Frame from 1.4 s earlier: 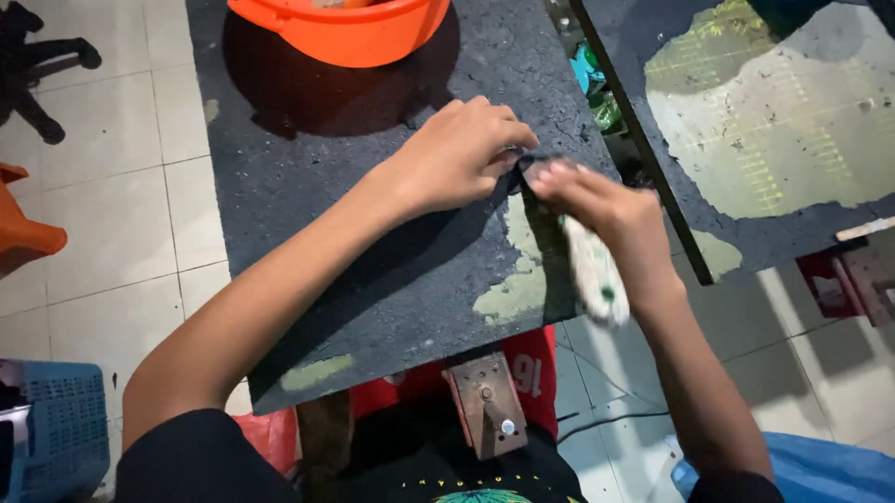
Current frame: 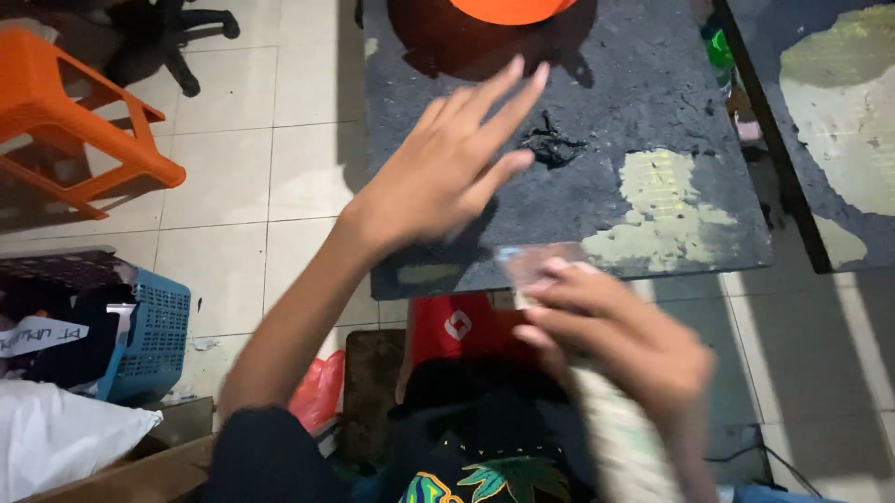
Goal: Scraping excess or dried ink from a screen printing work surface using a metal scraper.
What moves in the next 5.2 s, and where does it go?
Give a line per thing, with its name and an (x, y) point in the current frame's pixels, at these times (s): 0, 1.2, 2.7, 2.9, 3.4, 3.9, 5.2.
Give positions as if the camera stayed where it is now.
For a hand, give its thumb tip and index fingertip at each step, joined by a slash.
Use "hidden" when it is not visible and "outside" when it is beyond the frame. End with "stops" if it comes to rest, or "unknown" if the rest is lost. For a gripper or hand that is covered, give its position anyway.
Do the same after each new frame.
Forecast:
metal scraper with white-green handle: (594, 380) (451, 365) (459, 333) (457, 297) (453, 288) (457, 288) (465, 297)
left hand: (528, 158)/(544, 76) (414, 298)/(433, 287) (418, 264)/(429, 256) (422, 231)/(426, 231) (418, 222)/(427, 222) stops
right hand: (525, 327)/(521, 320) (482, 298)/(451, 291) (443, 272)/(442, 261) (448, 241)/(443, 238) (443, 237)/(439, 224) (449, 227)/(443, 220) (454, 236)/(449, 224)

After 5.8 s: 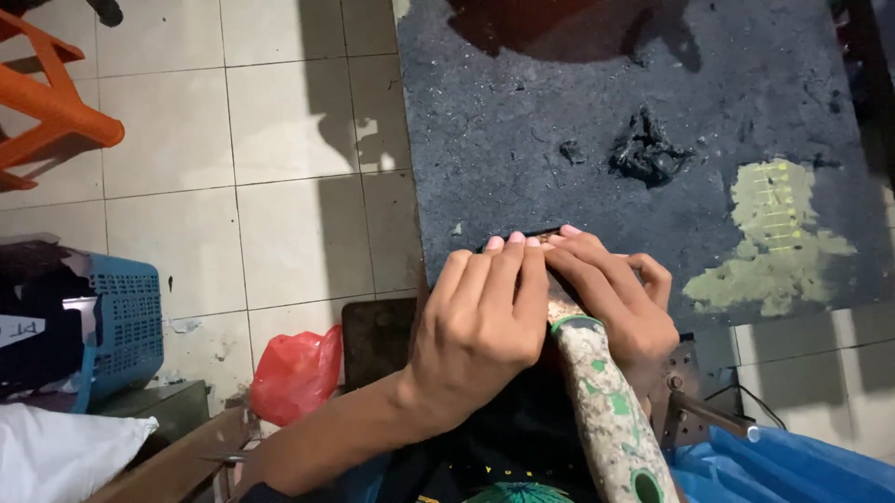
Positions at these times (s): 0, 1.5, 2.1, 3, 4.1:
metal scraper with white-green handle: (587, 352) (569, 385) (568, 299) (740, 451) (727, 433)
left hand: (521, 250)/(526, 250) (543, 286)/(541, 313) (557, 195)/(562, 216) (686, 359)/(679, 357) (688, 339)/(666, 334)
right hand: (552, 269)/(541, 253) (568, 310)/(557, 300) (580, 222)/(580, 205) (688, 393)/(667, 349) (680, 362)/(681, 340)

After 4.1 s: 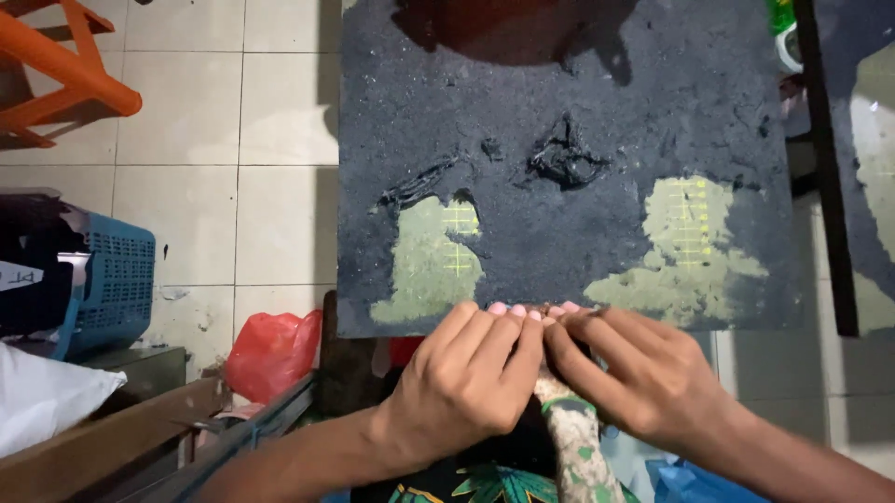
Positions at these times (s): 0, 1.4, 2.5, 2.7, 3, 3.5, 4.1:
metal scraper with white-green handle: (569, 416) (617, 400) (597, 299) (627, 176) (674, 379) (631, 380) (849, 235)
left hand: (542, 323)/(532, 319) (535, 331)/(533, 355) (558, 209)/(546, 244) (525, 182)/(550, 193) (584, 312)/(583, 324) (595, 266)/(567, 311) (656, 287)/(650, 257)
right hand: (547, 349)/(551, 329) (589, 358)/(575, 334) (599, 212)/(598, 248) (627, 196)/(607, 160) (607, 344)/(615, 321) (635, 261)/(618, 297) (682, 257)/(657, 269)

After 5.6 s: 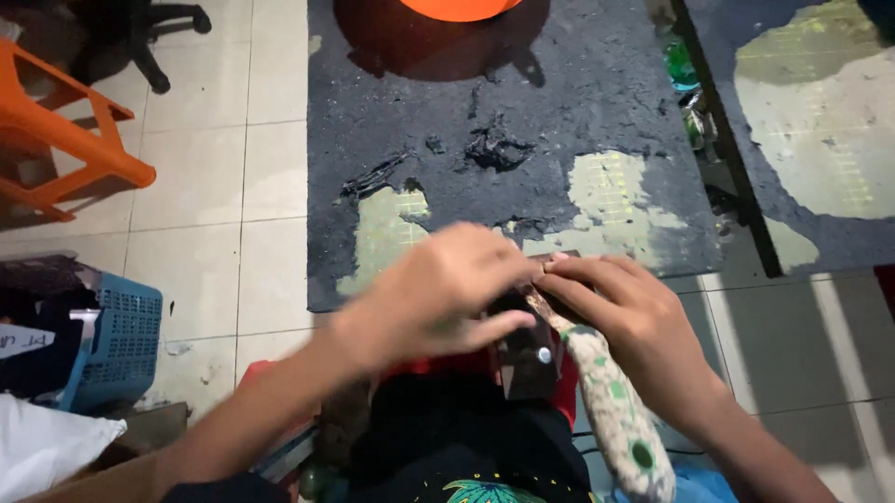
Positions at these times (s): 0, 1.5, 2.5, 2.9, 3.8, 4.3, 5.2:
metal scraper with white-green handle: (590, 356) (601, 317) (635, 300) (615, 286) (794, 185) (790, 214) (643, 293)
left hand: (530, 322)/(531, 277) (547, 241)/(540, 254) (558, 231)/(593, 234) (559, 206)/(573, 205) (571, 228)/(569, 186) (526, 135)/(535, 126) (562, 252)/(573, 147)
right hand: (568, 304)/(542, 276) (575, 258)/(565, 242) (599, 280)/(587, 246) (574, 244)/(583, 214) (719, 185)/(732, 196) (719, 217)/(722, 224) (596, 258)/(584, 226)

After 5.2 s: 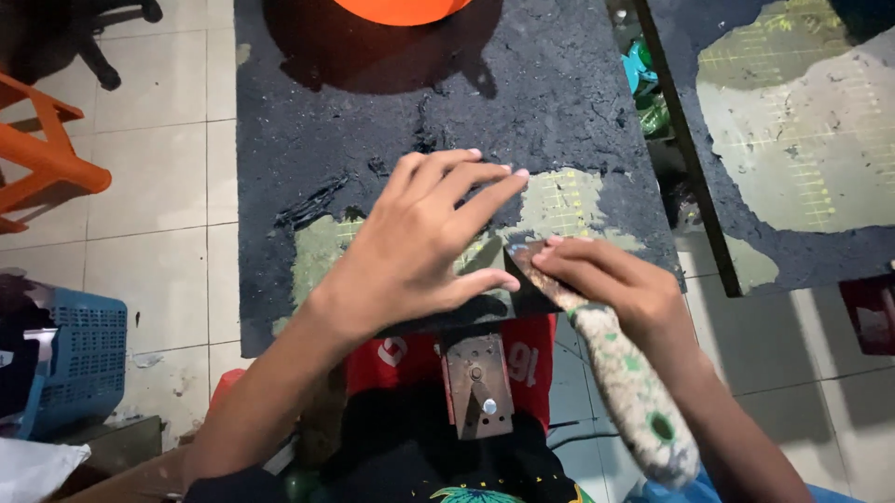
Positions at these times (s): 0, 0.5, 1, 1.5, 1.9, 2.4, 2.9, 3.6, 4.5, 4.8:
metal scraper with white-green handle: (598, 333) (669, 297) (591, 298) (657, 285) (616, 241) (594, 231) (652, 171) (589, 231) (647, 92) (679, 124)
left hand: (516, 287)/(520, 178) (489, 284)/(498, 181) (490, 279)/(505, 190) (524, 299)/(525, 204) (510, 222)/(514, 222) (489, 199)/(498, 210) (496, 168)/(501, 172) (501, 188)/(517, 191) (460, 159)/(465, 128) (417, 159)/(419, 147)
right hand: (551, 293)/(537, 259) (592, 262)/(570, 253) (535, 261)/(526, 235) (594, 278)/(559, 255) (560, 222)/(531, 222) (552, 218)/(515, 208) (537, 170)/(520, 177) (556, 209)/(523, 197) (541, 111)/(533, 112) (572, 165)/(575, 137)

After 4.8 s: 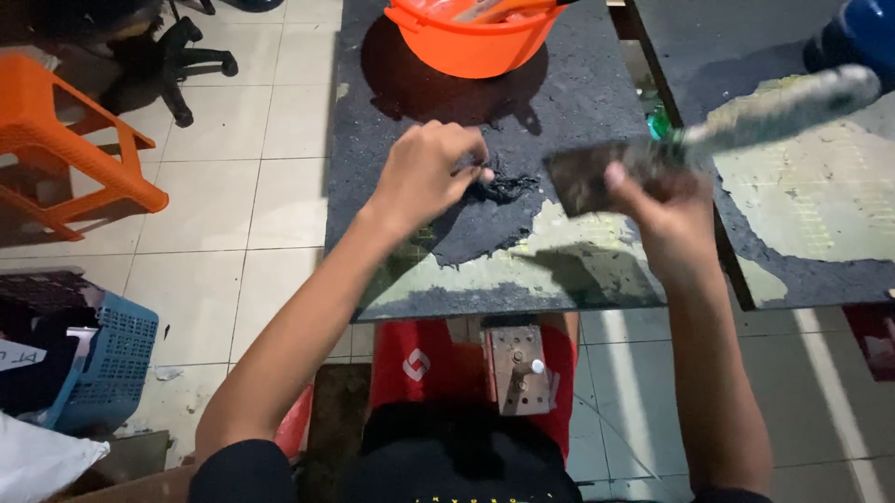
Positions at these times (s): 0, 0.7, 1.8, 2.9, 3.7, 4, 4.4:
metal scraper with white-green handle: (692, 142) (519, 335) (451, 328) (443, 291) (503, 303) (515, 266) (601, 223)
left hand: (478, 173)/(482, 162) (470, 298)/(484, 260) (427, 250)/(431, 261) (448, 205)/(442, 224) (495, 217)/(482, 240) (489, 191)/(484, 208) (521, 176)/(532, 169)
right hand: (609, 173)/(611, 154) (500, 289)/(475, 278) (445, 278)/(444, 276) (456, 229)/(453, 234) (511, 237)/(492, 250) (512, 206)/(489, 212) (538, 203)/(533, 189)

